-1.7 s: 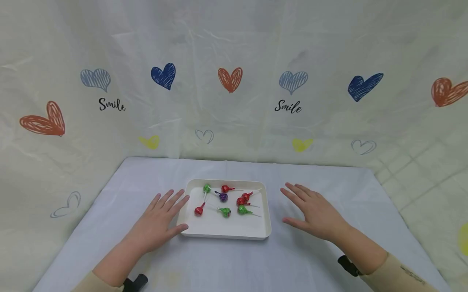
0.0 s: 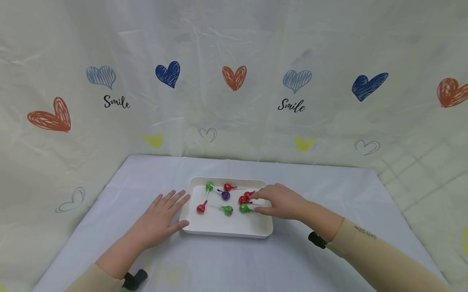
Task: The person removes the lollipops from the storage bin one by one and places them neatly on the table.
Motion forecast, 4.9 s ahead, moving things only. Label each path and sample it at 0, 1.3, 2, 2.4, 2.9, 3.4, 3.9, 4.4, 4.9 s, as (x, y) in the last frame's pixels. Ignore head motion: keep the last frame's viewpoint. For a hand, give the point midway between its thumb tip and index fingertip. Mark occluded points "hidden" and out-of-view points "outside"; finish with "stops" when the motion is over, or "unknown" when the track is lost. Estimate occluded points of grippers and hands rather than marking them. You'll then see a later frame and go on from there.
green lollipop: (246, 209) (244, 208) (243, 209) (245, 211) (245, 205) (253, 197) (275, 191) (280, 195) (276, 203)
right hand: (259, 207) (249, 212) (248, 213) (248, 214) (249, 207) (257, 198) (280, 190) (284, 196) (281, 204)

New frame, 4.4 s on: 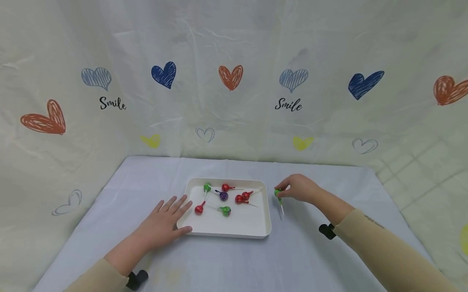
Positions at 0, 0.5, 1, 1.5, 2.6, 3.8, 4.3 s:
green lollipop: (278, 195) (275, 203) (273, 203) (274, 203) (274, 210) stops
right hand: (282, 195) (279, 204) (278, 204) (278, 203) (281, 209) (273, 193) (256, 196)

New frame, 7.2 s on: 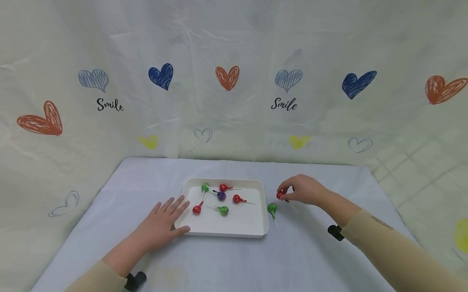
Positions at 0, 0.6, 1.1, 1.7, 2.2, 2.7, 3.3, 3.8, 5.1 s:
red lollipop: (282, 195) (283, 207) stops
right hand: (286, 198) (287, 209) (287, 207) (287, 208) (286, 209) (285, 201) (270, 194) (254, 194) (242, 202)

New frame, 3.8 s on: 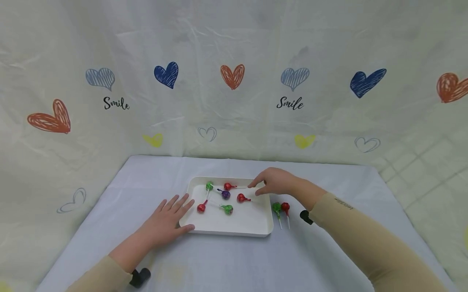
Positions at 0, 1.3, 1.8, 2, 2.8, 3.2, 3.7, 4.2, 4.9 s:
red lollipop: (242, 198) (242, 198) (244, 199) (244, 198) (265, 190) (283, 193) (294, 201) (294, 208) (296, 208)
right hand: (259, 193) (246, 201) (247, 201) (248, 199) (270, 191) (288, 194) (299, 203) (299, 209) (299, 207)

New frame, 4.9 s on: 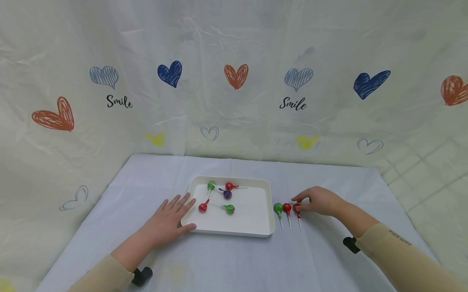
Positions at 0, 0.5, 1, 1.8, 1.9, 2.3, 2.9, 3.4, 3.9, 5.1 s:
green lollipop: (229, 209) (229, 209) (229, 209) (229, 209) (229, 209) (229, 209) (229, 209) (229, 209) (228, 208) (242, 208)
right hand: (301, 208) (301, 210) (301, 203) (284, 197) (280, 196) (262, 196) (243, 203) (235, 210) (233, 213) (247, 211)

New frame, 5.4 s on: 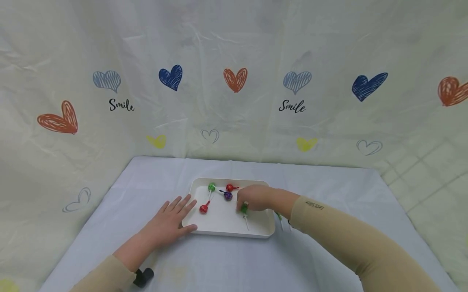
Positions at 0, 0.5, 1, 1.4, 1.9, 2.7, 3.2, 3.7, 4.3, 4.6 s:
green lollipop: (244, 208) (244, 209) (243, 209) (244, 209) (244, 205) (263, 195) (293, 200) (308, 207) (304, 210) (303, 210)
right hand: (249, 211) (249, 210) (248, 212) (248, 213) (248, 208) (269, 197) (299, 201) (313, 209) (309, 212) (309, 208)

